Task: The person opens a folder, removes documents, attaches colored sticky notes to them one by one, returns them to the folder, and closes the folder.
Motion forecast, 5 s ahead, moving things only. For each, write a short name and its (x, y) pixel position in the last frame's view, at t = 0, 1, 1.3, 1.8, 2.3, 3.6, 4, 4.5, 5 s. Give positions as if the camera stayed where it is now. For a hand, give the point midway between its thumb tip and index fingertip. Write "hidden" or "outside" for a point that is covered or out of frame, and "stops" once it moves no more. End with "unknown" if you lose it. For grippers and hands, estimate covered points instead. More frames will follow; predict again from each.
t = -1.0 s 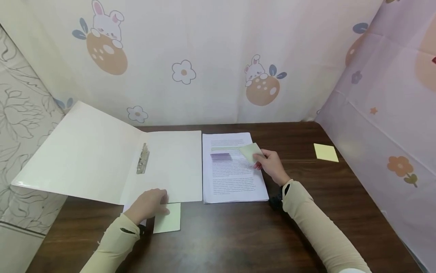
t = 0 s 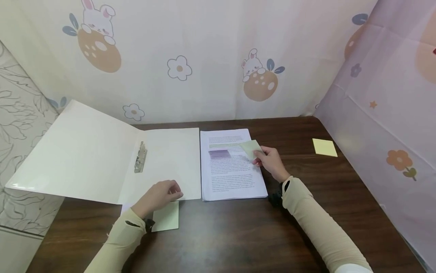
single green sticky note: (251, 149) (248, 151) (245, 150) (238, 151) (234, 154) (228, 159) (227, 160) (228, 161) (229, 164)
left hand: (186, 196) (194, 193) (195, 176) (204, 161) (217, 159) (230, 158) (228, 159) (228, 161) (229, 164)
right hand: (261, 152) (259, 153) (257, 153) (251, 153) (246, 155) (238, 163) (241, 161) stops

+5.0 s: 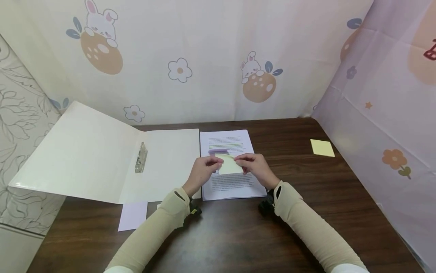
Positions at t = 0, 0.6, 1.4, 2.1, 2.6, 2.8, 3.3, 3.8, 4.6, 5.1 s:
single green sticky note: (229, 164) (230, 165) (231, 166) (234, 159) (239, 150) (241, 148) (242, 150) (241, 153) (238, 156) (236, 155)
left hand: (229, 164) (227, 166) (225, 169) (232, 160) (227, 150) (227, 146) (229, 153) (231, 160) (237, 157) (240, 156)
right hand: (242, 161) (244, 163) (245, 161) (246, 155) (254, 146) (255, 144) (255, 146) (253, 149) (251, 155) (246, 153)

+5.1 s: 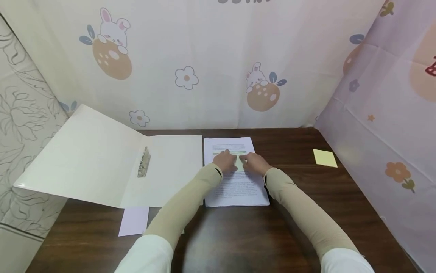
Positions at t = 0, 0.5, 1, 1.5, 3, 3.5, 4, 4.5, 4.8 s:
single green sticky note: (239, 163) (238, 161) (240, 161) (241, 162) (242, 159) (242, 159) (235, 144) hidden hidden
printed top page of document: (235, 173) (235, 173) (235, 173) (235, 173) (235, 171) (233, 167) (227, 158) (195, 150) (184, 150)
left hand: (242, 164) (244, 162) (243, 164) (240, 170) (249, 199) (244, 187) (230, 174) (194, 157) (173, 160)
right hand: (249, 162) (247, 159) (252, 160) (255, 160) (268, 167) (270, 166) (260, 173) stops

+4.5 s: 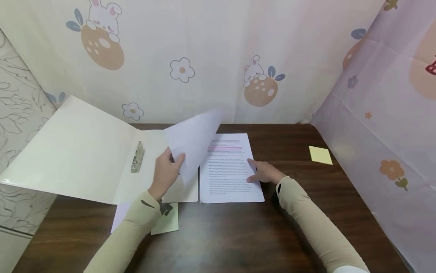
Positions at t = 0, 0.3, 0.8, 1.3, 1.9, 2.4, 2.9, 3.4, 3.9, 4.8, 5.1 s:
printed top page of document: (190, 146) (179, 145) (170, 150) (176, 153) (176, 149) stops
left hand: (189, 153) (167, 156) (136, 156) (145, 153) (156, 152) (200, 162) (220, 175) (220, 179) stops
right hand: (255, 169) (255, 170) (255, 170) (255, 170) (255, 170) (255, 169) (255, 170) (254, 174) (256, 172) (270, 165) (278, 161)

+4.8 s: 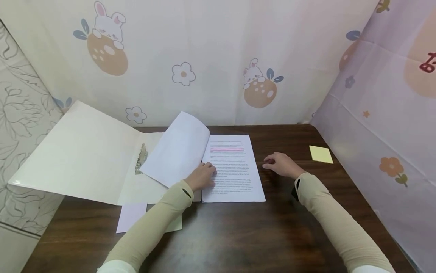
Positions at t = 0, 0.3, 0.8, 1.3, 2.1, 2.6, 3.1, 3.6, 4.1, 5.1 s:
yellow sticky note pad: (321, 154) (321, 154) (321, 154) (321, 154) (321, 153) (320, 153) (316, 155) (313, 158) (311, 158) (299, 156)
right hand: (271, 165) (278, 161) (291, 156) (311, 150) (320, 156) (323, 156) (326, 160) (324, 164) (324, 163) (313, 154)

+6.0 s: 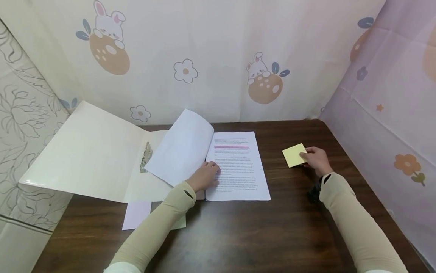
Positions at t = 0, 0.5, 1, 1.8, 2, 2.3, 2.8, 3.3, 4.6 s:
yellow sticky note pad: (295, 155) (287, 154) (282, 154) (275, 157) (273, 157) (271, 157) (265, 158) (260, 156) (237, 161)
left hand: (226, 178) (225, 178) (225, 177) (226, 177) (226, 177) (227, 176) (229, 172) (231, 166) (237, 160)
right hand: (309, 152) (301, 150) (297, 150) (288, 153) (287, 153) (284, 152) (278, 153) (273, 152) (250, 159)

